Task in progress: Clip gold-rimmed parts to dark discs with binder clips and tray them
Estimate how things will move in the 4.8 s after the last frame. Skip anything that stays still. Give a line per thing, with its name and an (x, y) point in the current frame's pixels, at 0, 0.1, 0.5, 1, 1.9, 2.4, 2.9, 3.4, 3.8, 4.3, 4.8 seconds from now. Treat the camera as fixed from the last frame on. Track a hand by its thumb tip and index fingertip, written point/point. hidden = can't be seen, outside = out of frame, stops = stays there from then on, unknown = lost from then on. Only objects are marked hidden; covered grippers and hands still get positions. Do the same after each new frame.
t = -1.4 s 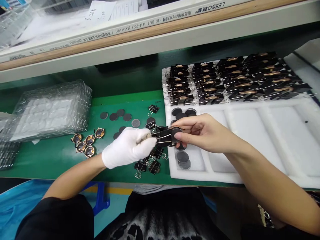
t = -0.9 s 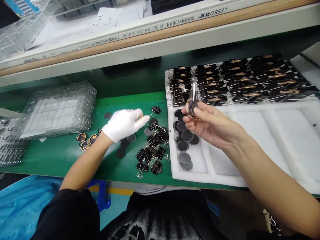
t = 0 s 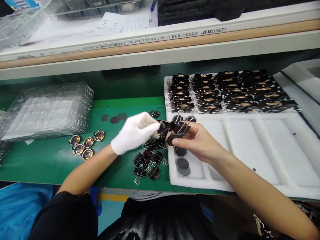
gold-rimmed part with dark discs: (171, 139) (171, 139) (171, 141) (178, 134) (178, 127) (178, 137) (233, 127) (300, 115) (292, 116) (296, 118) (296, 118)
black binder clip: (182, 130) (182, 131) (177, 135) (188, 125) (187, 122) (190, 135) (249, 130) (317, 115) (307, 115) (312, 116) (312, 116)
black binder clip: (164, 127) (166, 128) (161, 138) (165, 131) (171, 134) (165, 139) (214, 125) (276, 116) (272, 117) (277, 120) (277, 120)
left hand: (158, 123)/(152, 128) (160, 127)/(152, 136) (163, 145)/(144, 144) (162, 140)/(145, 142) (167, 143)/(150, 149) (159, 142)/(145, 139) (155, 135)/(158, 127) (154, 135)/(158, 128) (150, 134)/(152, 126) (144, 147)/(148, 132) (109, 149)/(110, 138)
right hand: (172, 143)/(171, 130) (170, 146)/(172, 135) (169, 152)/(168, 137) (175, 136)/(177, 127) (175, 130)/(181, 125) (221, 123)/(174, 122) (226, 131)/(221, 125) (292, 115)/(284, 111) (287, 117)/(281, 112) (180, 160)/(175, 145) (163, 152)/(163, 149)

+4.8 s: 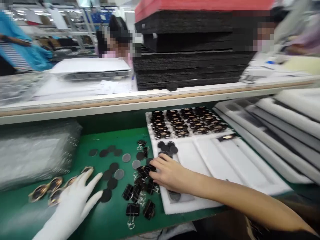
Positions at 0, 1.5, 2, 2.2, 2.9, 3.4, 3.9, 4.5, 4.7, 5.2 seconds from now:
gold-rimmed round part: (87, 172) hidden (163, 160) (165, 154) (170, 144) (167, 149) (169, 148) (165, 160) (164, 172) (170, 170)
dark round disc: hidden hidden hidden hidden (165, 148) (170, 147) (171, 147) (169, 160) (166, 172) (171, 170)
black binder clip: hidden hidden hidden hidden hidden hidden (145, 145) (161, 152) (159, 162) (163, 159)
left hand: (99, 187)/(101, 174) (121, 167)/(119, 146) (129, 162)/(124, 156) (120, 167)/(113, 167) (161, 149)/(164, 136) (164, 144)/(159, 130) (151, 150)/(141, 153) (151, 154)/(145, 160) (157, 167)/(142, 168) (161, 165)/(146, 169)
right hand: (156, 179)/(155, 176) (159, 174)/(150, 166) (168, 152)/(161, 153) (168, 149)/(163, 148) (176, 139)/(172, 137) (171, 147)/(167, 141) (171, 146)/(168, 141) (168, 163)/(164, 157) (167, 176)/(162, 176) (171, 170)/(168, 168)

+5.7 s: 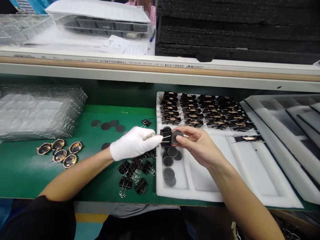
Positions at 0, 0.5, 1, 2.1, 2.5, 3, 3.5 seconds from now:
gold-rimmed round part: (177, 137) (182, 133) (187, 129) (179, 149) (183, 155) (187, 147) (187, 150)
dark round disc: (178, 137) (181, 133) (184, 129) (177, 148) (178, 154) (174, 149) (173, 149)
black binder clip: (166, 137) (173, 132) (193, 138) (191, 146) (194, 152) (197, 149) (198, 151)
black binder clip: (146, 123) (149, 122) (153, 122) (164, 148) (169, 159) (166, 146) (166, 147)
left hand: (161, 138)/(147, 146) (153, 122)/(147, 135) (151, 122)/(141, 126) (156, 153)/(140, 155) (160, 163)/(143, 166) (158, 139)/(151, 157) (163, 148)/(153, 153)
right hand: (175, 137)/(173, 131) (179, 132)/(178, 124) (182, 128)/(177, 127) (176, 152)/(170, 144) (176, 159)/(170, 155) (174, 151)/(166, 142) (175, 156)/(170, 137)

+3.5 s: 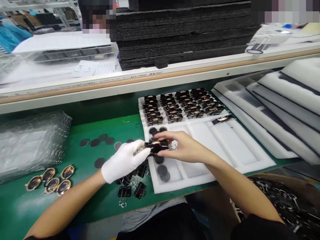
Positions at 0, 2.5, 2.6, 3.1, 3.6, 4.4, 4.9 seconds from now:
gold-rimmed round part: (157, 146) hidden hidden hidden (226, 126) stops
black binder clip: (165, 145) hidden hidden hidden (232, 124) stops
black binder clip: (149, 148) hidden hidden hidden (219, 129) stops
gold-rimmed round part: (64, 187) (74, 181) (75, 181) (79, 185) (133, 148) (146, 141) (139, 156)
dark round disc: hidden (156, 163) (149, 164) (147, 162) (145, 149) (154, 141) (147, 159)
left hand: (148, 150)/(141, 157) (84, 181)/(76, 173) (82, 183)/(79, 173) (88, 180)/(81, 171) (135, 149)/(140, 139) (133, 156)/(122, 156) (141, 151)/(133, 150)
right hand: (159, 154)/(153, 138) (159, 165)/(158, 161) (152, 169)/(149, 165) (146, 163)/(149, 162) (144, 149)/(147, 146) (154, 141)/(153, 139) (148, 159)/(144, 158)

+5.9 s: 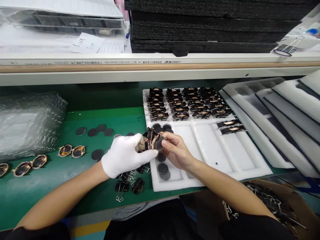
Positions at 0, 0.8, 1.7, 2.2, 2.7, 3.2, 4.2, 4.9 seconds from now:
gold-rimmed round part: (158, 143) (162, 143) (165, 131) (163, 132) (176, 124) (157, 157) (172, 149) (173, 165)
dark round disc: (160, 143) (162, 143) (166, 131) (164, 131) (176, 125) (158, 158) (172, 149) (171, 163)
black binder clip: (150, 135) (154, 138) (157, 139) (155, 136) (175, 131) (177, 136) (180, 147) (182, 161)
black binder clip: hidden hidden hidden hidden (131, 154) (147, 149) (161, 156) (163, 168)
left hand: (151, 149)/(136, 149) (149, 148)/(136, 151) (155, 146)/(142, 154) (155, 144)/(147, 153) (126, 159)/(124, 151) (140, 149)/(123, 158) (154, 162)/(138, 168) (150, 170)/(137, 170)
right hand: (162, 142)/(159, 144) (162, 144)/(157, 141) (166, 129)/(162, 130) (164, 130)/(161, 129) (176, 121)/(173, 126) (157, 159)/(151, 160) (171, 155)/(165, 152) (175, 151)/(162, 154)

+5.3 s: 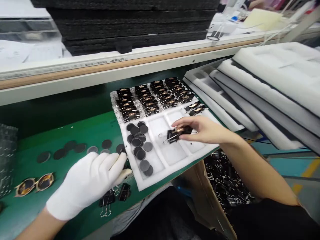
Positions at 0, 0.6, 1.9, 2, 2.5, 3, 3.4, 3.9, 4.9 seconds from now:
gold-rimmed round part: (179, 131) (204, 115) hidden hidden (191, 122) stops
black binder clip: (187, 129) (210, 113) hidden hidden (196, 120) stops
black binder clip: (173, 136) (198, 118) hidden hidden (186, 126) stops
gold-rimmed round part: (45, 182) (45, 182) (58, 182) (61, 179) (89, 164) (121, 145) (124, 139) (120, 154) (134, 139)
dark round disc: hidden hidden hidden (124, 161) (118, 158) (120, 145) (122, 139) (119, 156) (133, 139)
black binder clip: hidden hidden hidden hidden hidden hidden hidden (113, 146) (124, 145)
left hand: (126, 167)/(121, 159) (121, 163)/(117, 161) (59, 187)/(55, 169) (64, 183)/(58, 164) (119, 157)/(122, 141) (110, 150)/(110, 147) (113, 162)/(102, 168) (110, 149)/(96, 165) (120, 154)/(105, 166)
right hand: (180, 138)/(172, 128) (203, 116)/(202, 114) unknown

